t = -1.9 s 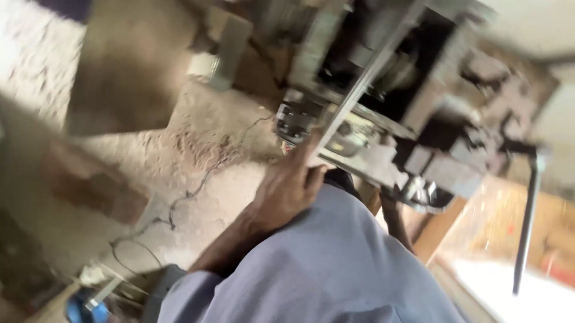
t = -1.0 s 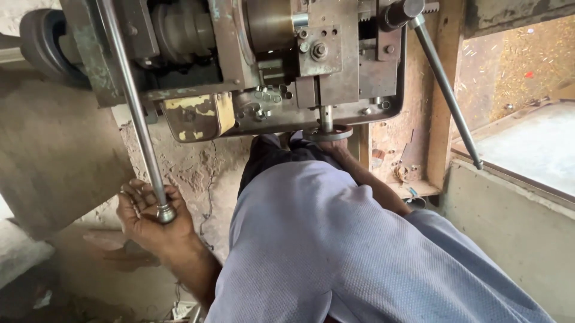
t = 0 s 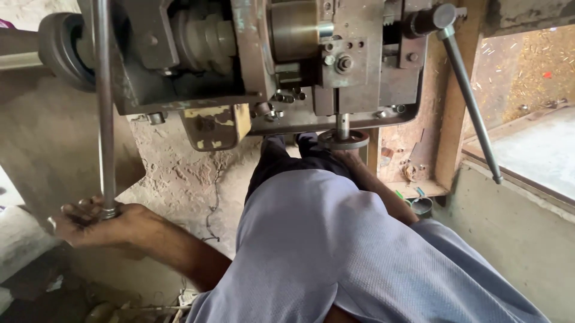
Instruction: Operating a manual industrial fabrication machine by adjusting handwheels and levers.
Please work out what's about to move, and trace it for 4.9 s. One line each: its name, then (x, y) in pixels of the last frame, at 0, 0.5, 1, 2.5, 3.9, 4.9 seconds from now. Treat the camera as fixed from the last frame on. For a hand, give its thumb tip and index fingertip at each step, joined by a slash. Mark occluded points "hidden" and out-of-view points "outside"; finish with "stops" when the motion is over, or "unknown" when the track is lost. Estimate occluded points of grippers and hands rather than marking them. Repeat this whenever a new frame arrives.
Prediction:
long steel lever: (105, 108) (100, 98) (103, 106) (112, 111) (96, 91) (94, 99)
left hand: (52, 230)/(53, 210) (46, 237)/(39, 222) (46, 242)/(44, 223) (74, 209)/(68, 200) (30, 219)/(27, 204) (33, 230)/(31, 211)
right hand: (327, 138)/(322, 135) (329, 139)/(330, 142) (336, 136)/(335, 138) (323, 143)/(324, 138) (327, 142)/(326, 141) (366, 130)/(344, 137)

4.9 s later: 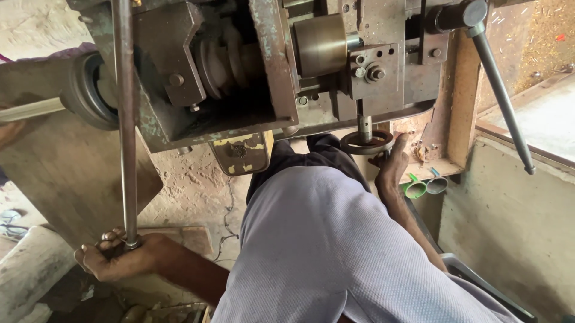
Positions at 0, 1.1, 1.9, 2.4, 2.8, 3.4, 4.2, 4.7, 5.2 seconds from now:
long steel lever: (127, 124) (124, 135) (126, 134) (127, 133) (125, 135) (123, 134) (125, 134) (129, 135) (125, 133)
left hand: (89, 264)/(83, 244) (91, 268)/(82, 249) (101, 254)/(90, 242) (97, 247)/(93, 241) (89, 261)/(80, 242) (86, 256)/(76, 243) (99, 258)/(91, 242) (115, 236)/(99, 242) (90, 262)/(83, 241)
right hand: (406, 136)/(378, 141) (416, 134)/(382, 146) (357, 159)/(354, 165) (345, 149)/(342, 145) (354, 151)/(352, 147) (412, 134)/(389, 153) (349, 146)/(352, 150) (346, 156)/(343, 152) (364, 156)/(360, 159)

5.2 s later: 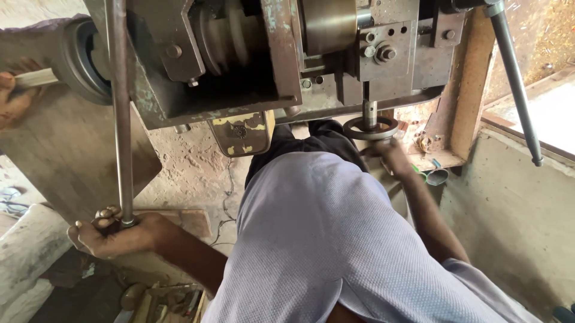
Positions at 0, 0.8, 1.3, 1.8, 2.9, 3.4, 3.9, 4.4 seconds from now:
left hand: (88, 242)/(81, 221) (86, 236)/(79, 220) (85, 235)/(76, 222) (90, 237)/(82, 220) (91, 239)/(88, 224) (84, 235)/(82, 222) (86, 239)/(81, 225) (106, 223)/(90, 227)
right hand: (368, 142)/(363, 146) (420, 118)/(386, 123) (418, 120)/(383, 125) (381, 139)/(374, 142) (377, 133)/(366, 138) (418, 117)/(382, 118) (358, 130)/(354, 138) (348, 140)/(348, 136)

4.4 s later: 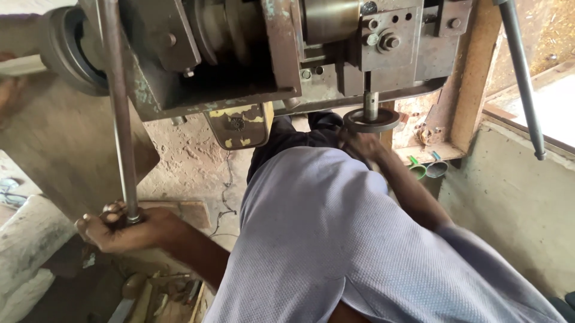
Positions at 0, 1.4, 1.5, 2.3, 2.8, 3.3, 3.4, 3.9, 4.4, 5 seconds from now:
long steel lever: (121, 111) (120, 109) (120, 109) (122, 111) (141, 116) (136, 123) (137, 124) (137, 129) (141, 136) (145, 149)
round metal handwheel: (371, 119) (372, 123) (373, 122) (374, 123) (374, 120) (370, 111) (369, 107) (365, 101) (362, 94) (367, 99)
left hand: (105, 216)/(88, 220) (94, 233)/(86, 216) (96, 235)/(89, 217) (97, 230)/(87, 219) (120, 215)/(116, 211) (124, 217)/(116, 209) (124, 218)/(118, 207) (121, 213)/(116, 204) (131, 209)/(125, 204) (128, 210)/(124, 204)
right hand: (351, 134)/(351, 129) (421, 113)/(386, 114) (421, 113)/(386, 115) (385, 135)/(378, 140) (366, 125)/(362, 121) (360, 118)/(353, 113) (355, 115)/(347, 108) (355, 113)/(350, 105) (352, 108)/(344, 101) (356, 128)/(377, 125)

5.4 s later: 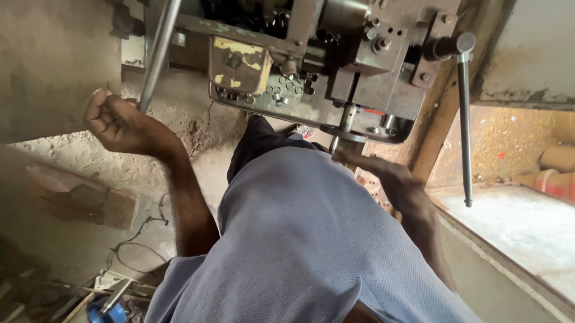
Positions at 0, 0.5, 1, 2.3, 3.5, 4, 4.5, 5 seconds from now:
long steel lever: (158, 56) (164, 32) (157, 10) (193, 30) (190, 67) (192, 57) (191, 54) (181, 53)
round metal handwheel: (343, 134) (343, 134) (343, 134) (355, 148) (354, 138) (353, 137) (355, 136) (358, 146)
left hand: (108, 98)/(105, 93) (116, 89)/(115, 85) (131, 115)/(135, 100) (155, 122)/(166, 113) (147, 103)/(140, 94) (139, 106)/(138, 97) (137, 106)/(140, 98) (112, 101)/(105, 87)
right hand: (397, 175)/(347, 161) (331, 150)/(281, 140) (311, 119)/(293, 113) (336, 155)/(338, 152) (333, 145)/(330, 132) (335, 143)/(334, 129) (328, 146)/(327, 130) (335, 147)/(335, 145)

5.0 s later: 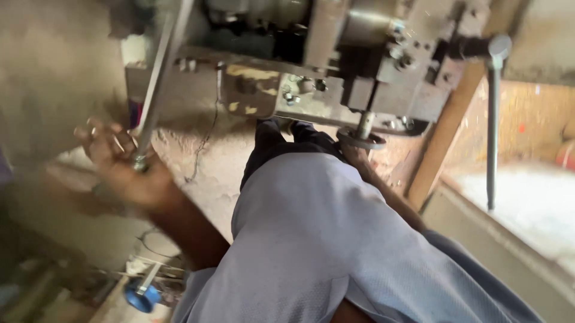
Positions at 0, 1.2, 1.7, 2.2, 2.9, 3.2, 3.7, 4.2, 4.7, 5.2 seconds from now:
long steel lever: (160, 81) (152, 43) (148, 48) (149, 51) (150, 56) (148, 59) (166, 59) (145, 57) stops
round metal handwheel: (361, 139) (366, 156) stops
left hand: (97, 145)/(86, 132) (65, 166)/(45, 156) (61, 169)/(42, 160) (60, 165)/(42, 157) (58, 170)/(43, 154) (57, 167)/(48, 150) (101, 152)/(86, 153) (68, 164)/(52, 156) (55, 165)/(43, 151) (58, 163)/(45, 149)
right hand: (338, 139)/(338, 137) (375, 172)/(369, 170) (396, 158)/(369, 165) (408, 158)/(381, 174) (348, 160)/(346, 159) (372, 173)/(362, 172) (356, 157)/(351, 157) (346, 163)/(344, 160) (408, 158)/(375, 159) (405, 156)/(374, 164)

